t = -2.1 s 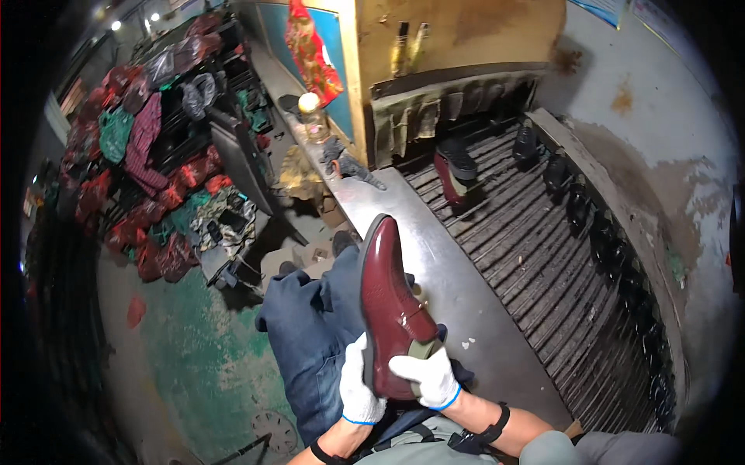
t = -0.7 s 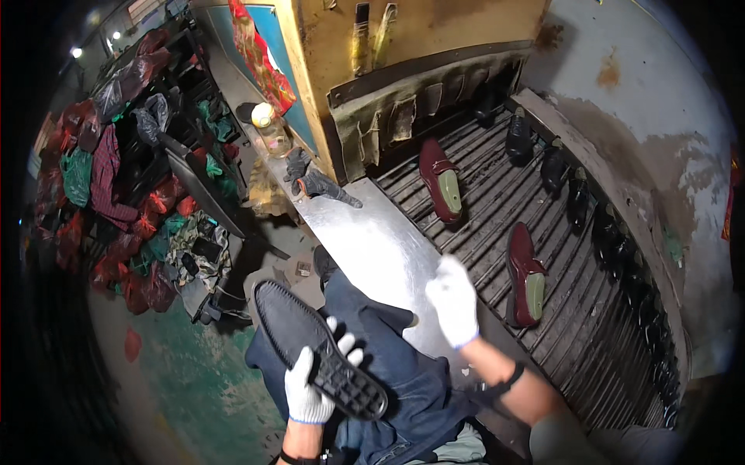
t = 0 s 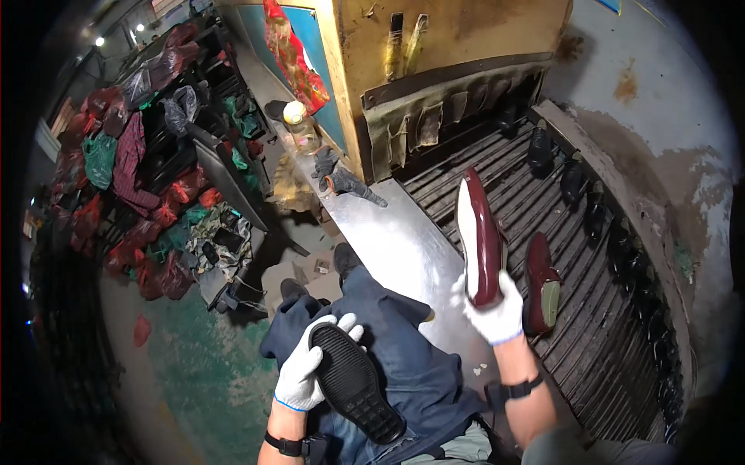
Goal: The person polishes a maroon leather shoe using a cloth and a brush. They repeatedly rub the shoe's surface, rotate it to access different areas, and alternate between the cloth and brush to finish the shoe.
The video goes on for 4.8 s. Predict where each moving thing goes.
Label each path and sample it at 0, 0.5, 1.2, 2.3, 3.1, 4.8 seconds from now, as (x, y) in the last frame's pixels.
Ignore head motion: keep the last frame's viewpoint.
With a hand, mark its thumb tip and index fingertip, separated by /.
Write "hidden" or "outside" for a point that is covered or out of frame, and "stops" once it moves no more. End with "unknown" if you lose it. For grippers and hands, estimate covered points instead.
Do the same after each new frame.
maroon leather loafer upper on green last: (481, 238) (390, 358) (344, 391) (333, 378) (333, 364) (300, 357)
black rubber shoe sole: (354, 384) (342, 355) (327, 373) (316, 368) (324, 356) (409, 305)
left hand: (317, 345)/(331, 314) (276, 331)/(307, 297) (277, 351)/(307, 309) (309, 361)/(299, 303) (275, 342)/(302, 298) (263, 357)/(275, 335)
right hand: (506, 268)/(471, 263) (401, 423)/(421, 350) (380, 437)/(392, 376) (362, 424)/(373, 365) (366, 413)/(374, 349) (448, 266)/(401, 275)

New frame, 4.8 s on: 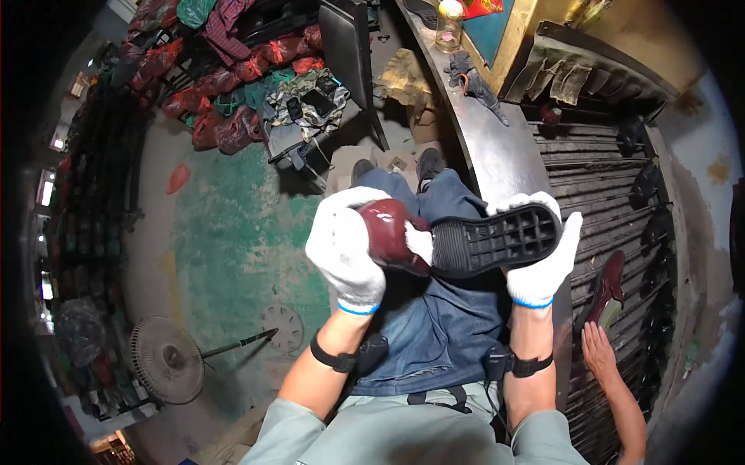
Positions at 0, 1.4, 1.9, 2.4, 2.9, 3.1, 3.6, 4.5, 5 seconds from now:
maroon leather loafer upper on green last: (393, 235) (435, 277) (419, 304) (423, 301) (412, 301) (409, 303) (406, 297) (446, 276) (451, 275)
black rubber shoe sole: (489, 242) (467, 278) (453, 298) (460, 296) (443, 302) (440, 305) (435, 305) (418, 288) (419, 278)
left hand: (352, 216)/(371, 199) (417, 270)/(428, 246) (416, 312)/(391, 284) (426, 308)/(432, 294) (415, 334)/(416, 302) (409, 343)/(411, 304) (411, 339)/(408, 298) (412, 242)/(408, 227) (390, 224)/(400, 207)
right hand: (575, 216)/(531, 199) (489, 271)/(454, 238) (465, 325)/(462, 291) (481, 314)/(465, 292) (463, 297)/(458, 275) (478, 250)/(466, 227) (428, 252)/(446, 217) (459, 306)/(445, 268) (463, 303)/(448, 269)

